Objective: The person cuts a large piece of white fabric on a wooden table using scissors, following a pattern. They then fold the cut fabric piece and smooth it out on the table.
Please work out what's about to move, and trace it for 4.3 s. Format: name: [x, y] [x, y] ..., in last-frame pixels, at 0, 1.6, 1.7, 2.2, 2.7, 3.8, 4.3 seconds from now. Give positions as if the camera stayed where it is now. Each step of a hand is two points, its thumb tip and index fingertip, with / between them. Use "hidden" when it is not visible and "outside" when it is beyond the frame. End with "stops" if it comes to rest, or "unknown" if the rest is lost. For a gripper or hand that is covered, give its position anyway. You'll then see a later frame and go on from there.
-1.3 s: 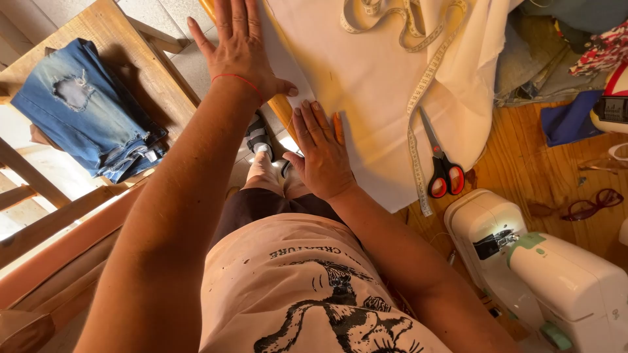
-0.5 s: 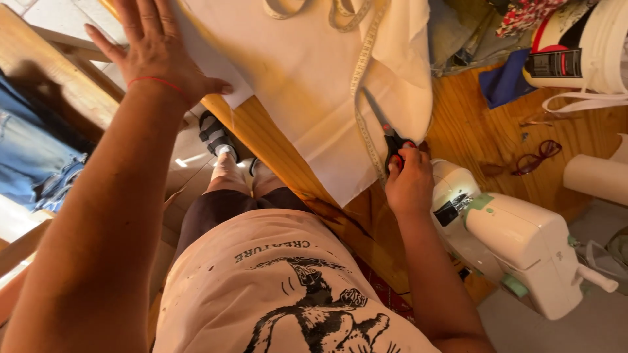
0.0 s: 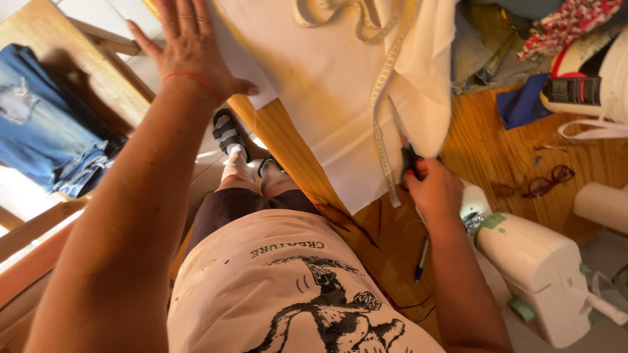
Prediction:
scissors with red and black handles: [406, 147] [304, 143] [305, 143] [304, 141] [302, 137] [296, 126] [293, 124]
right hand: [407, 174]/[416, 168] [314, 176]/[318, 174] [314, 175]/[319, 174] [314, 174]/[318, 174] [312, 168]/[318, 168] [309, 160]/[314, 159] [304, 156]/[310, 157]

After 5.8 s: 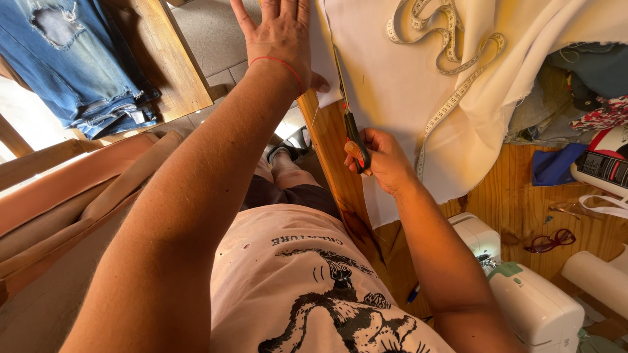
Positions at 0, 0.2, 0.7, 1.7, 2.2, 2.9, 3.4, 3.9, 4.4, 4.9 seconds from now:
scissors with red and black handles: [347, 110] [346, 106] [346, 106] [343, 92] [343, 89] [340, 80] [340, 76] [339, 72] [336, 64] [335, 61]
right hand: [347, 146]/[352, 150] [346, 142]/[350, 146] [345, 142]/[349, 147] [342, 126]/[347, 134] [341, 122]/[345, 131] [338, 117]/[344, 125] [338, 113]/[343, 120] [338, 109]/[344, 118] [335, 101]/[341, 110] [335, 97]/[341, 108]

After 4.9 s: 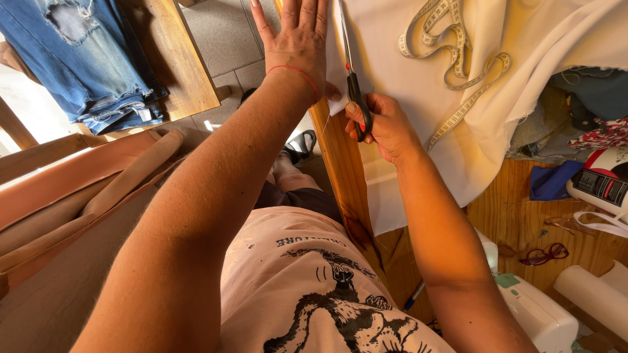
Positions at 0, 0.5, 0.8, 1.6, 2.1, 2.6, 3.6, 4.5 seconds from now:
scissors with red and black handles: [349, 71] [349, 65] [350, 61] [348, 52] [346, 43] [345, 36] [342, 20] [340, 8]
large white fabric: [423, 98] [423, 97] [424, 96] [425, 95] [426, 93] [427, 91] [432, 87] [432, 83]
right hand: [347, 105]/[352, 116] [348, 100]/[352, 110] [349, 96]/[354, 108] [346, 88]/[355, 99] [344, 80]/[353, 91] [342, 73]/[352, 86] [340, 57]/[350, 70] [336, 45]/[344, 58]

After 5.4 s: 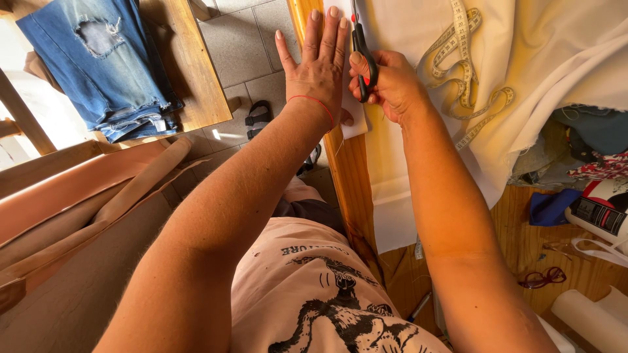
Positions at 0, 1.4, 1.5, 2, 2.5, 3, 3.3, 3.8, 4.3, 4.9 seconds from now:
scissors with red and black handles: [357, 33] [507, 153] [538, 179] [527, 198] stops
large white fabric: [444, 113] [429, 79] [414, 78] [437, 24] outside [419, 38] [396, 20] [381, 7] [374, 28] [398, 22]
measuring tape: [466, 98] [466, 98] [466, 98] [466, 98] [464, 74] [450, 126] [459, 110] stops
narrow white fabric strip: [349, 98] [351, 96] [353, 92] [343, 73] [348, 120] [348, 120] [348, 120] [348, 120] [348, 120] [359, 117]
left hand: [349, 125]/[345, 21] [360, 126]/[356, 19] [357, 123]/[356, 19] [352, 115]/[358, 11] outside [383, 58]/outside outside outside outside [358, 97]/[345, 89]
right hand: [351, 53]/[355, 73] [471, 177]/[478, 171] [481, 190]/[489, 188] [492, 204]/[499, 211] [424, 139]/[472, 141] [444, 180]/[477, 181] [494, 107]/[503, 90] [492, 56]/[529, 57] [476, 92]/[505, 85] [370, 145]/[415, 114]

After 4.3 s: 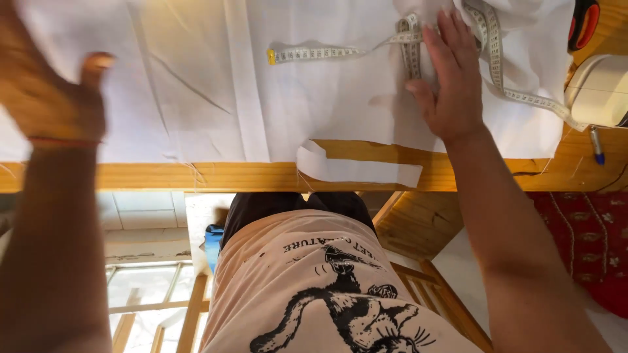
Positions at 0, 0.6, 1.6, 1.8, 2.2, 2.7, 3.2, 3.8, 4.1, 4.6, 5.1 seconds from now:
large white fabric: [285, 69] [284, 28] stops
narrow white fabric strip: [358, 172] [368, 180] [180, 144] [177, 149] [185, 151] [181, 141] [180, 144] [179, 140] [177, 139] [180, 140] [184, 140]
left hand: [139, 66]/[68, 12] [356, 210]/[345, 216] outside outside outside outside outside outside stops
right hand: [412, 84]/[425, 30] [398, 207]/[396, 166] [317, 172]/[307, 152] [321, 170]/[321, 160] [332, 163]/[336, 154] [325, 155]/[332, 154] [326, 154]/[332, 152] [325, 152]/[334, 150] [326, 152]/[333, 151] [321, 155]/[328, 154] [325, 152]/[332, 150]

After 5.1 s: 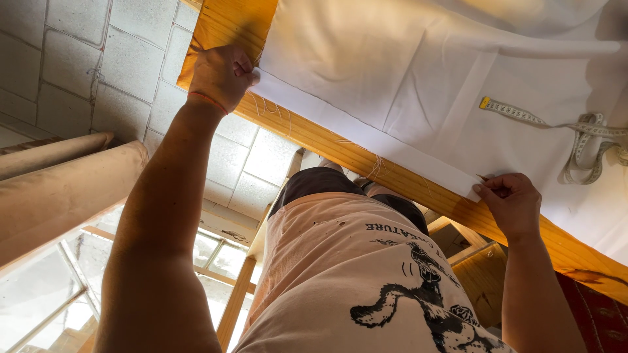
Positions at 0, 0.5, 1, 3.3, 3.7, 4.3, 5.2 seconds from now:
narrow white fabric strip: [365, 134] [366, 133] [365, 134] [352, 129] [351, 128] [352, 130] [341, 131]
right hand: [477, 188]/[485, 188] [477, 187]/[485, 187] [477, 187]/[485, 188] [489, 180]/[491, 182] [486, 183]/[497, 177] [441, 218]/[465, 185] [439, 222]/[462, 187]

